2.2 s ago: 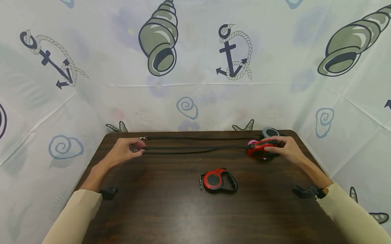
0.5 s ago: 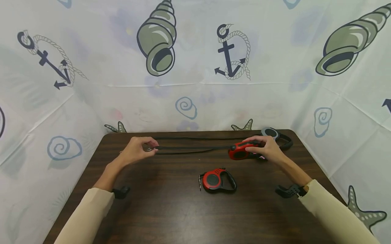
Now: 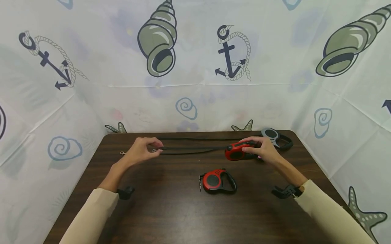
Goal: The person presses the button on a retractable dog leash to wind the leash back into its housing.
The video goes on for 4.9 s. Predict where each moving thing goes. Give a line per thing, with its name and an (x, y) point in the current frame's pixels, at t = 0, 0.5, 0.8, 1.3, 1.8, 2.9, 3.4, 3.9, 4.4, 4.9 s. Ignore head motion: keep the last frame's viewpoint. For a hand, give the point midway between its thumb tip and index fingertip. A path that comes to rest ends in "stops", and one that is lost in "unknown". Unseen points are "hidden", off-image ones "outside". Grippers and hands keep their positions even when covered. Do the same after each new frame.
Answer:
red retractable dog leash: (239, 152) (236, 152) (234, 152) (229, 153) (225, 154) (217, 154) (216, 155) (216, 155) (214, 159) (216, 161)
left hand: (157, 149) (164, 150) (167, 150) (172, 151) (177, 152) (190, 152) (193, 152) (196, 152) (196, 156) (195, 158)
right hand: (236, 146) (233, 145) (232, 146) (226, 146) (222, 147) (213, 147) (213, 147) (212, 147) (211, 150) (212, 153)

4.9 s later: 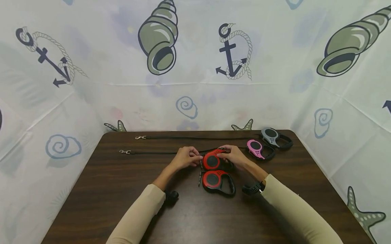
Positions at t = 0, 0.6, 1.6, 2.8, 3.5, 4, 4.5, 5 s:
left hand: (196, 158) (196, 160) (165, 151) (130, 152) (127, 151) stops
right hand: (212, 152) (214, 154) (242, 151) (251, 151) (252, 151) (252, 151) (252, 150) (253, 146)

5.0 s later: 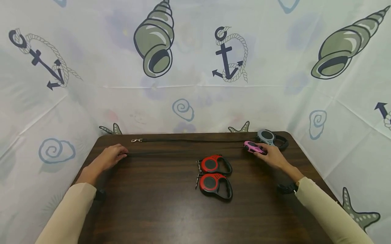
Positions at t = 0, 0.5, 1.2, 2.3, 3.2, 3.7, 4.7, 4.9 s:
pink retractable dog leash: (256, 148) (258, 145) (261, 147) (267, 152) (271, 152) (267, 152) (258, 152) (256, 152)
left hand: (122, 154) (122, 154) (120, 152) (117, 153) (119, 152) (120, 151) (128, 149) (130, 149)
right hand: (250, 149) (251, 144) (259, 141) (266, 142) (269, 142) (263, 144) (255, 145) (253, 145)

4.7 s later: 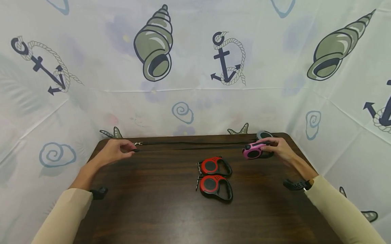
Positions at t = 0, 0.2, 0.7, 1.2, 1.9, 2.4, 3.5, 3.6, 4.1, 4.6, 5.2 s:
pink retractable dog leash: (257, 151) (255, 151) (251, 153) (246, 152) (239, 152) (235, 152) (225, 150) (224, 150) (219, 151) (214, 154) (212, 155)
left hand: (130, 152) (132, 151) (136, 151) (141, 150) (147, 151) (152, 151) (165, 152) (166, 152) (171, 153) (177, 155) (183, 155)
right hand: (254, 145) (252, 145) (248, 147) (243, 146) (237, 146) (233, 146) (223, 145) (221, 145) (216, 146) (212, 149) (209, 149)

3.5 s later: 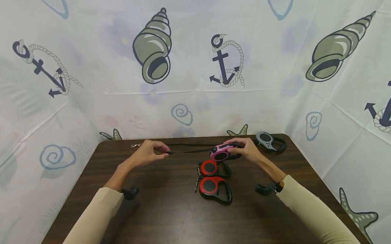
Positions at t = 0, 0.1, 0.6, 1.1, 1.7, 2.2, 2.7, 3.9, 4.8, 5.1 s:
pink retractable dog leash: (224, 152) (223, 153) (218, 153) (213, 156) (211, 158) (210, 159) (208, 159) (190, 161) (177, 166) (177, 165)
left hand: (164, 154) (165, 155) (170, 155) (176, 157) (182, 157) (185, 158) (185, 157) (173, 161) (160, 166) (160, 166)
right hand: (222, 147) (220, 147) (215, 148) (210, 151) (208, 151) (205, 152) (204, 152) (188, 152) (174, 156) (174, 157)

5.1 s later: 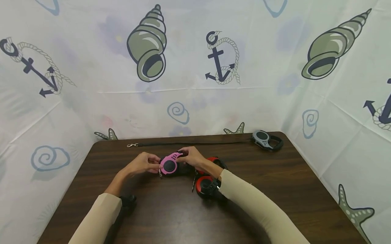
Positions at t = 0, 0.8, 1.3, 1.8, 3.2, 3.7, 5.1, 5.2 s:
left hand: (157, 165) (158, 162) (156, 164) (153, 162) (136, 147) (138, 147) (132, 151) (132, 151)
right hand: (171, 157) (173, 156) (173, 158) (178, 155) (234, 147) (249, 145) (259, 147) (260, 147)

